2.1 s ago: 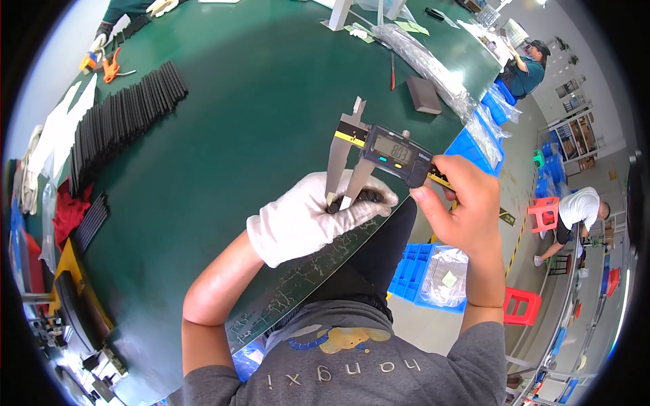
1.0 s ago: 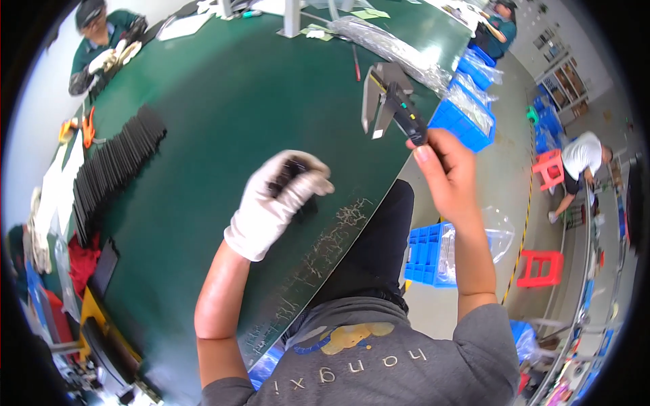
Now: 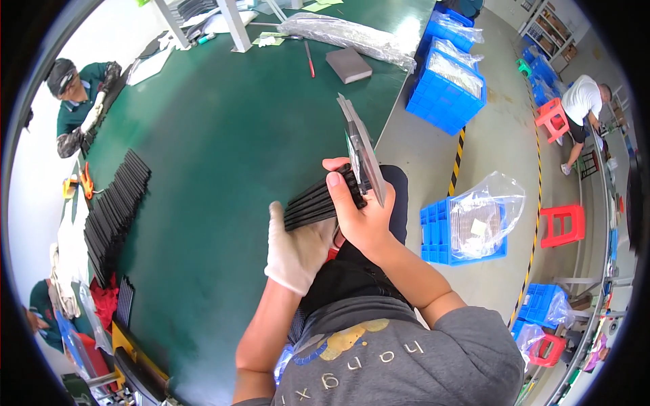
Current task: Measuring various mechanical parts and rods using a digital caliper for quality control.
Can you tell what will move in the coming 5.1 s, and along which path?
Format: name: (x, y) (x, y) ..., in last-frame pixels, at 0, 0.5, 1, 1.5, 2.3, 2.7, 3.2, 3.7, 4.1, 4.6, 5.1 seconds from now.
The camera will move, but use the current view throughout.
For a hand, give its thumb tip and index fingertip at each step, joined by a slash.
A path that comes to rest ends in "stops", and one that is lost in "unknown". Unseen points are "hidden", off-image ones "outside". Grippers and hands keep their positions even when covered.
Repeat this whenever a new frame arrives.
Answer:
digital caliper: (363, 157) (287, 158) (361, 129) (354, 142) (338, 139) (335, 142) (333, 142) (330, 143) (329, 143) (325, 139) (314, 142)
bundle of black rods: (323, 199) (313, 198) (293, 206) (296, 215) (276, 212) (276, 216) (277, 214) (279, 215) (275, 214) stops
left hand: (289, 208)/(315, 200) (318, 187)/(313, 168) (307, 193)/(304, 175) (313, 204)/(302, 178) (296, 198)/(287, 181) (298, 196)/(285, 180) (296, 197)/(285, 179) (297, 196)/(293, 179) (292, 196)/(290, 180) (287, 195)/(287, 178) (289, 191)/(290, 174)
right hand: (328, 176)/(327, 165) (295, 205)/(300, 152) (380, 164)/(380, 130) (372, 171)/(387, 149) (361, 171)/(372, 145) (355, 176)/(380, 151) (354, 175)/(373, 149) (350, 174)/(376, 149) (349, 176)/(366, 145) (348, 171)/(363, 140) (338, 170)/(361, 146)

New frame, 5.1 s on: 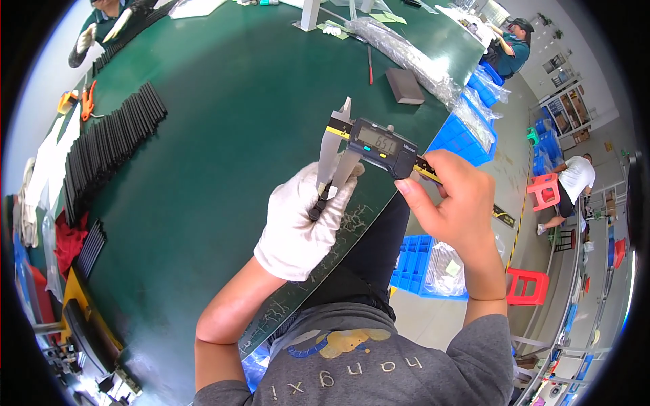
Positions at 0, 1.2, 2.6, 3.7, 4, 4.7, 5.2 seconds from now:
digital caliper: (384, 148) (379, 153) (377, 158) (372, 166) (357, 159) (353, 175) (362, 178)
bundle of black rods: (321, 202) (325, 198) (343, 203) (268, 179) (174, 143) (119, 142) (124, 149)
left hand: (347, 186)/(356, 169) (353, 193)/(356, 174) (363, 206)/(376, 188) (236, 138)/(245, 137) (155, 112)/(168, 113) (107, 100)/(112, 103) (124, 105)/(121, 105)
right hand: (399, 182)/(425, 168) (395, 186)/(424, 167) (397, 189)/(421, 166) (354, 200)/(359, 185) (354, 185)/(363, 175) (351, 188)/(365, 171) (358, 194)/(372, 174)

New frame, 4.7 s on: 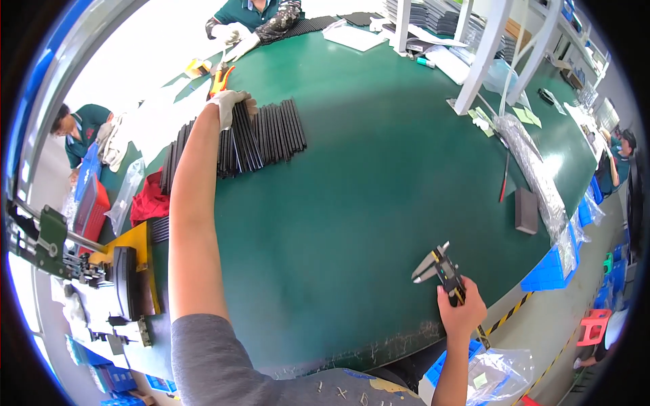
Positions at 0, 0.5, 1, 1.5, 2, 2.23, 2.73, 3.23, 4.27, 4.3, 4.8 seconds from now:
digital caliper: (449, 277) (454, 282) (458, 274) (456, 259) (448, 264) (432, 260) (425, 257) (493, 298) (506, 293) (504, 293) (492, 297)
bundle of black rods: (159, 229) (159, 229) (159, 229) (178, 218) (188, 213) (180, 217) (183, 220) (447, 346) (426, 344) (423, 342) (416, 336)
left hand: (244, 92)/(248, 97) (259, 103)/(255, 100) (264, 107)/(259, 109) (184, 228)/(190, 197) (185, 221)/(188, 210) (172, 221)/(176, 208) (181, 207)/(177, 201) (409, 278)/(407, 265) (437, 326)/(449, 315) (438, 326)/(448, 313) (437, 324)/(439, 311)
right hand: (442, 288)/(461, 278) (445, 295)/(465, 282) (448, 289)/(465, 279) (450, 274)/(467, 268) (442, 279)/(459, 271) (433, 276)/(449, 271) (425, 276)/(439, 274) (490, 322)/(509, 318) (499, 325)/(521, 312) (497, 325)/(519, 312) (484, 327)/(507, 316)

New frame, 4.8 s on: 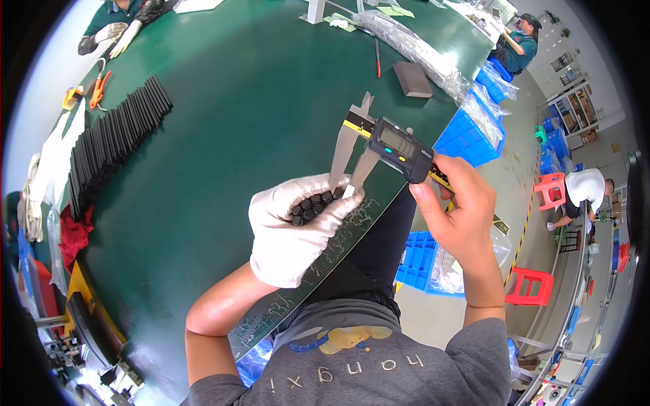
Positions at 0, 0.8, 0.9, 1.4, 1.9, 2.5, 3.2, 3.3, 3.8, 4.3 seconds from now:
digital caliper: (401, 150) (407, 151) (412, 148) (404, 151) (414, 152) (399, 156) (399, 156) (396, 156) (399, 157) (390, 160)
left hand: (352, 199)/(343, 183) (353, 198)/(348, 180) (354, 196)/(348, 177) (361, 206)/(356, 186) (354, 205)/(354, 182) (358, 203)/(352, 187) (360, 192)/(356, 177) (360, 193)/(355, 180) (355, 199)/(355, 177) (361, 202)/(362, 181)
right hand: (410, 185)/(431, 164) (419, 189)/(440, 168) (423, 188)/(442, 166) (422, 183)/(447, 174) (426, 188)/(446, 167) (414, 192)/(444, 184) (410, 197)/(438, 175) (409, 196)/(438, 179) (413, 195)/(436, 177) (406, 194)/(436, 181)

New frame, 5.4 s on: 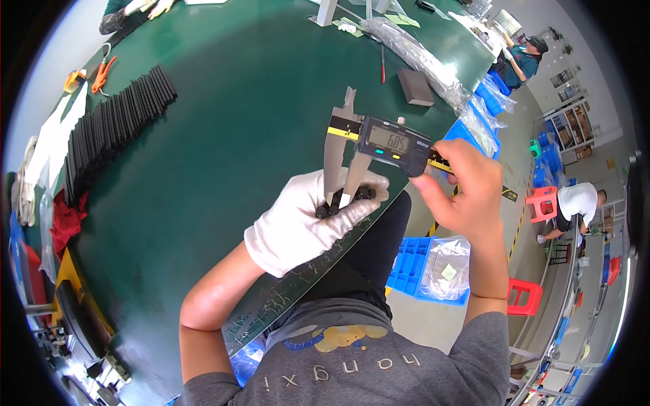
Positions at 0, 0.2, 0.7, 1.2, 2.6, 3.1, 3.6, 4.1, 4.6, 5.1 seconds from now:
digital caliper: (395, 145) (395, 143) (387, 149) (404, 143) (397, 140) (391, 140) (389, 152) (397, 155) (384, 162) (389, 146)
bundle of black rods: (343, 201) (350, 205) (347, 205) (332, 197) (326, 187) (321, 192) (327, 196) (340, 202) (341, 203) (312, 190)
left hand: (370, 207)/(377, 190) (375, 216)/(382, 201) (374, 219)/(379, 204) (361, 188)/(365, 177) (348, 171)/(345, 155) (346, 174)/(342, 162) (355, 179)/(355, 162) (367, 190)/(365, 175) (361, 194)/(360, 183) (323, 172)/(319, 160)
right hand: (410, 179)/(433, 155) (411, 175)/(434, 152) (404, 178)/(436, 160) (417, 180)/(440, 160) (410, 181)/(439, 166) (406, 181)/(437, 171) (405, 188)/(432, 172) (417, 190)/(437, 170) (401, 194)/(432, 179) (397, 184)/(397, 178)

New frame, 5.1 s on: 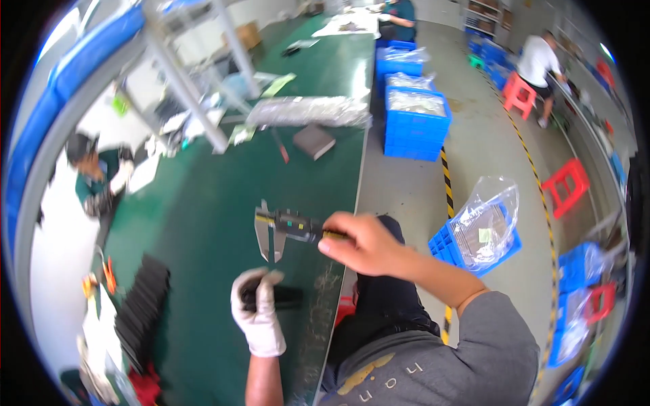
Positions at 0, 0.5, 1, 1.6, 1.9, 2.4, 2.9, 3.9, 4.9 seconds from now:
digital caliper: (299, 226) (322, 243) (290, 255) (233, 286) (310, 205) (318, 229) (320, 230) (314, 236) (309, 239)
bundle of black rods: (267, 296) (271, 277) (291, 290) (272, 272) (278, 289) (288, 305) (288, 309) (288, 312) (285, 308)
left hand: (264, 281)/(260, 273) (222, 267)/(228, 269) (284, 271)/(294, 264) (280, 279)/(268, 258) (286, 275)/(280, 269) (304, 287)/(293, 278) (306, 289)/(293, 282) (305, 290)/(295, 282) (302, 302)/(301, 279)
right hand: (322, 249)/(328, 240) (311, 291)/(311, 250) (298, 270)/(298, 248) (266, 294)/(254, 261) (322, 248)/(326, 223) (342, 251)/(339, 221) (343, 251)/(348, 224) (340, 255)/(344, 228) (333, 254)/(332, 229)

